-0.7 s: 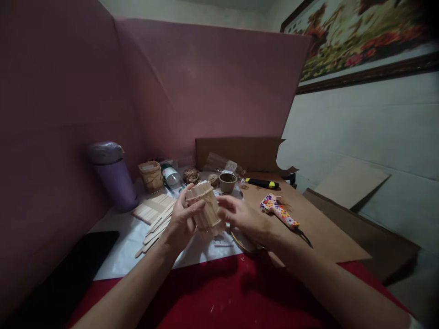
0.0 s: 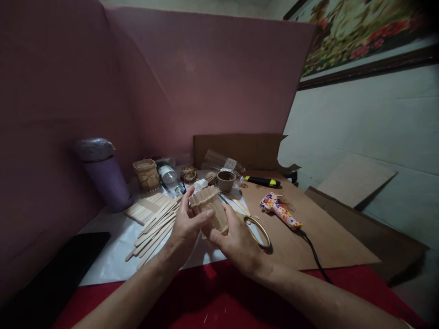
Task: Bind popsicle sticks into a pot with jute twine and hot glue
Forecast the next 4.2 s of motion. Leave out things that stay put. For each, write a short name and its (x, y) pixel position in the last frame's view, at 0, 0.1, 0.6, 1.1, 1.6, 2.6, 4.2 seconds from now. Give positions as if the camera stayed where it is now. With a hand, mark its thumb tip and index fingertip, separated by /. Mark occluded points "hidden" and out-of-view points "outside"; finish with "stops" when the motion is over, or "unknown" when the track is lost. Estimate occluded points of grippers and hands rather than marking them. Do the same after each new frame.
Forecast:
popsicle stick pot tied with twine: (209, 210) (209, 211) (209, 210) (209, 210) (208, 212) (201, 209) (201, 213)
left hand: (216, 209)/(195, 185) (215, 208)/(196, 187) (215, 208)/(196, 187) (214, 210)/(196, 186) (214, 205)/(196, 187) (204, 199)/(190, 187) (202, 199)/(194, 191)
right hand: (207, 228)/(209, 208) (205, 228)/(208, 208) (204, 229)/(207, 210) (204, 228)/(208, 209) (204, 231)/(208, 207) (254, 168)/(249, 166) (237, 166)/(237, 168)

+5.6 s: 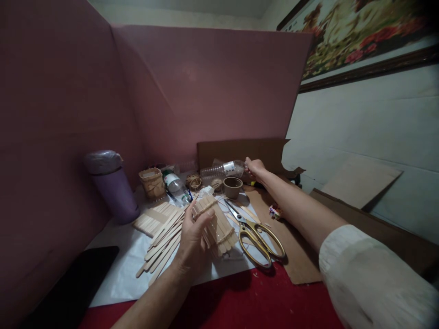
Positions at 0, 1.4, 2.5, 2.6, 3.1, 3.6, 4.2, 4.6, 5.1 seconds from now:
popsicle stick pot tied with twine: (215, 223) (222, 219) (225, 222) (224, 223) (223, 224) (227, 220) (224, 221) (218, 215) (206, 207)
left hand: (214, 209)/(203, 199) (216, 213)/(202, 192) (223, 211)/(210, 195) (222, 212)/(210, 195) (222, 212)/(205, 195) (230, 220)/(219, 196) (224, 214)/(220, 203) (224, 215)/(211, 201) (214, 213)/(199, 194)
right hand: (241, 162)/(243, 162) (216, 230)/(221, 199) (218, 237)/(224, 203) (217, 237)/(224, 204) (218, 237)/(225, 205) (217, 237)/(227, 200) (214, 245)/(228, 203) (224, 234)/(234, 203) (249, 210)/(246, 200)

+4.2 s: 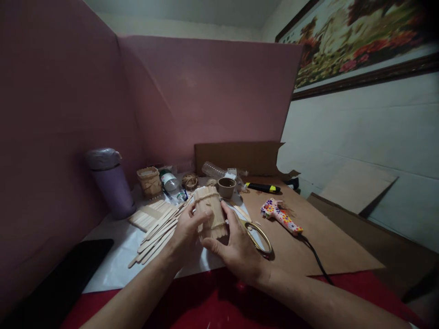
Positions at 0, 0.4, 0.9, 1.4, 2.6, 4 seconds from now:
popsicle stick pot tied with twine: (211, 213) (205, 208) (195, 201) (202, 203) stops
gold-handled scissors: (254, 235) (254, 235) (254, 235) (254, 235) (254, 235) (242, 230)
left hand: (213, 209)/(211, 200) (213, 210)/(203, 197) (205, 209)/(192, 192) (210, 216)/(198, 191) (190, 244)/(187, 243) (211, 226)/(207, 230)
right hand: (203, 238)/(219, 200) (212, 228)/(224, 199) (236, 205)/(235, 197) (233, 205)/(229, 204) (228, 210)/(225, 214) (238, 233)/(241, 227)

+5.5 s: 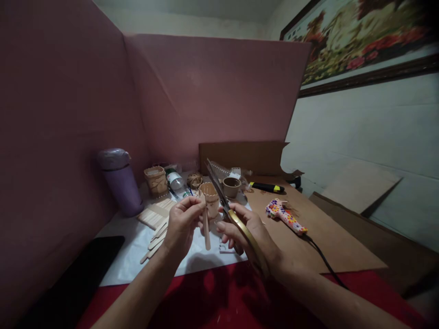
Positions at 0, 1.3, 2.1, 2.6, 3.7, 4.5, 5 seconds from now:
gold-handled scissors: (235, 218) (263, 212) (251, 217) (251, 217) (235, 233) (251, 218) (283, 201)
wooden popsicle stick: (206, 224) (230, 219) (224, 258) (224, 252) (207, 224) (202, 223) (197, 230)
left hand: (208, 203)/(203, 208) (224, 216)/(219, 215) (240, 233)/(231, 244) (236, 227)/(232, 239) (210, 202)/(208, 209) (207, 203)/(205, 211) (204, 230)/(206, 240)
right hand: (214, 224)/(218, 214) (242, 216)/(248, 204) (235, 220)/(240, 208) (235, 221)/(238, 209) (226, 236)/(216, 228) (249, 212)/(238, 211) (280, 189)/(271, 196)

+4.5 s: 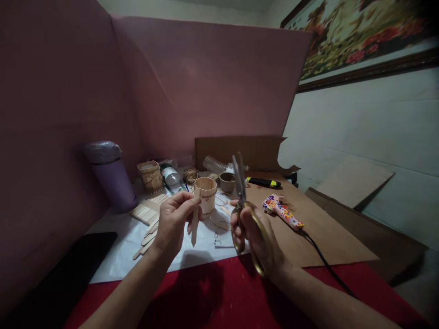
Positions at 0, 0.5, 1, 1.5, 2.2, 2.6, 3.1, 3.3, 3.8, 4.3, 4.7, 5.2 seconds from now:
gold-handled scissors: (246, 213) (279, 195) (282, 196) (282, 195) (264, 201) (253, 205) (253, 206) (253, 207) (226, 228) (221, 225) (219, 223) (220, 226)
wooden popsicle stick: (195, 218) (190, 225) (185, 232) (179, 240) (179, 240) (179, 240) (179, 240) (179, 240) hidden hidden hidden hidden
wooden popsicle stick: hidden (233, 228) (233, 228) (241, 230) (232, 214) (231, 243) (232, 247) (229, 245) (201, 221) (194, 221) stops
left hand: (201, 198)/(198, 206) (199, 226)/(200, 235) (213, 226)/(214, 231) (233, 234)/(231, 237) (235, 219)/(231, 215) (242, 222)/(237, 231) (244, 223)/(238, 234) (237, 218)/(232, 229) (203, 197)/(199, 206) (196, 196)/(192, 205) stops
right hand: (244, 206)/(234, 206) (276, 182)/(267, 190) (279, 181)/(269, 189) (278, 181)/(271, 193) (244, 198)/(249, 193) (236, 212)/(240, 198) (236, 215)/(238, 199) (235, 217)/(235, 200) (222, 237)/(211, 226) (216, 232)/(207, 229) (220, 230)/(206, 228) (215, 240)/(207, 229)

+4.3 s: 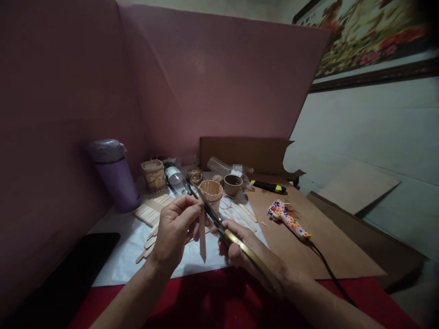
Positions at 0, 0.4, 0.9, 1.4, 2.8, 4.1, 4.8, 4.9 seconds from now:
gold-handled scissors: (230, 236) (229, 234) (229, 237) (227, 239) (227, 242) (229, 241) (229, 245) (229, 245)
wooden popsicle stick: (202, 231) (201, 231) (202, 231) (199, 235) (198, 241) (198, 247) (197, 251) (197, 252)
left hand: (205, 204)/(200, 213) (207, 203)/(201, 213) (207, 204)/(202, 213) (205, 205)/(202, 215) (208, 205)/(202, 217) (210, 207)/(206, 218) (213, 210)/(206, 219) (213, 211)/(206, 218)
right hand: (228, 247)/(214, 237) (232, 246)/(213, 236) (226, 255)/(214, 237) (212, 257)/(210, 238) (207, 263)/(215, 244) (218, 254)/(215, 239) (206, 258)/(221, 247) (207, 256)/(222, 247)

